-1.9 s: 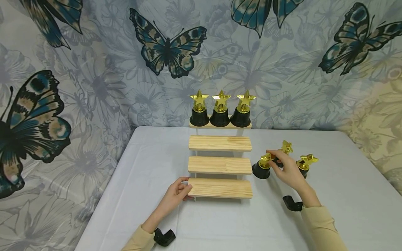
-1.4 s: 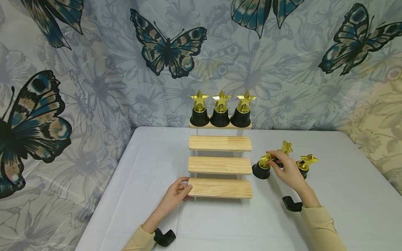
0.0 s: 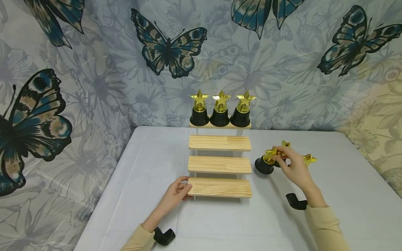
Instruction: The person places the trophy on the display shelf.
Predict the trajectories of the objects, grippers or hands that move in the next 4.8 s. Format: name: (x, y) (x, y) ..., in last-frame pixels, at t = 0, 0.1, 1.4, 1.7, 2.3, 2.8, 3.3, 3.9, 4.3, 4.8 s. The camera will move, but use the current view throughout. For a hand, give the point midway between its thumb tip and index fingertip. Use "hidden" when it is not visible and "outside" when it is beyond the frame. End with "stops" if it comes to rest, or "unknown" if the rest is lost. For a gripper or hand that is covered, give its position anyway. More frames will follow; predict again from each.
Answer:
gold star trophy with black base: (267, 161) (270, 158) (272, 134) (261, 133) (238, 133) (222, 132) (210, 133) (201, 133) stops
right hand: (281, 154) (285, 150) (287, 124) (274, 122) (248, 121) (231, 121) (217, 121) (208, 121) (206, 122) (205, 122)

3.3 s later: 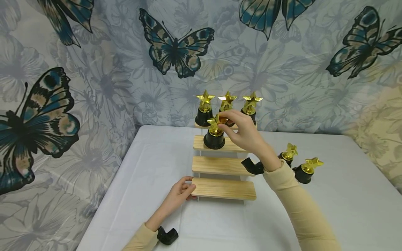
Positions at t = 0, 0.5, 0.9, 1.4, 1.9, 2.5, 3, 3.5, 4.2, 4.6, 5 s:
gold star trophy with black base: (215, 133) (206, 134) (204, 134) stops
right hand: (223, 122) (214, 121) (211, 122) (210, 123) (208, 124) (216, 121) (238, 124) (268, 134) (306, 147) (315, 156) (318, 160)

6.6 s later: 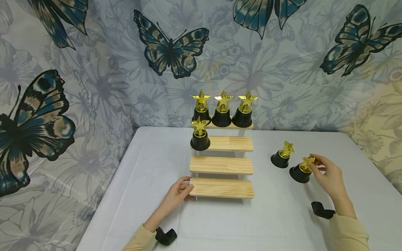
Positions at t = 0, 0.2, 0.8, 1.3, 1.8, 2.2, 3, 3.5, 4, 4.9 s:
gold star trophy with black base: (303, 170) (303, 170) (308, 164) (310, 156) (303, 146) (287, 140) (249, 135) (233, 134) (224, 135) (221, 135)
right hand: (316, 160) (316, 160) (323, 154) (326, 145) (317, 135) (301, 128) (258, 123) (241, 121) (230, 121) (227, 122)

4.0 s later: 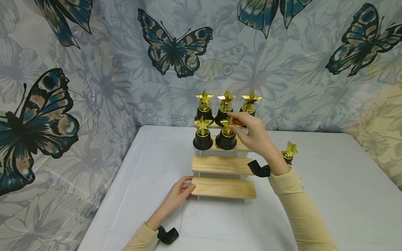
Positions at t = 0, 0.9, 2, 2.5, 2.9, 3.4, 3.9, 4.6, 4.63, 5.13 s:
right hand: (233, 121) (230, 121) (236, 119) (259, 118) (279, 121) (296, 129) (301, 139) (300, 145) (300, 145) (297, 149)

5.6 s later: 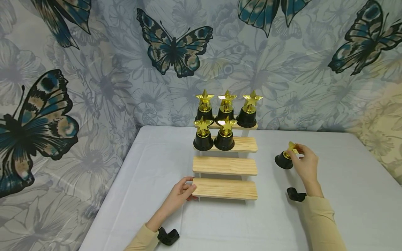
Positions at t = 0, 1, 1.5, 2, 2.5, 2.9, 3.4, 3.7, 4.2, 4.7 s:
gold star trophy with black base: (287, 156) (286, 153) (286, 146) (278, 142) (266, 140) (257, 138) (250, 138) (248, 137) stops
right hand: (299, 148) (299, 144) (297, 136) (290, 132) (277, 129) (267, 128) (261, 126) (258, 125) stops

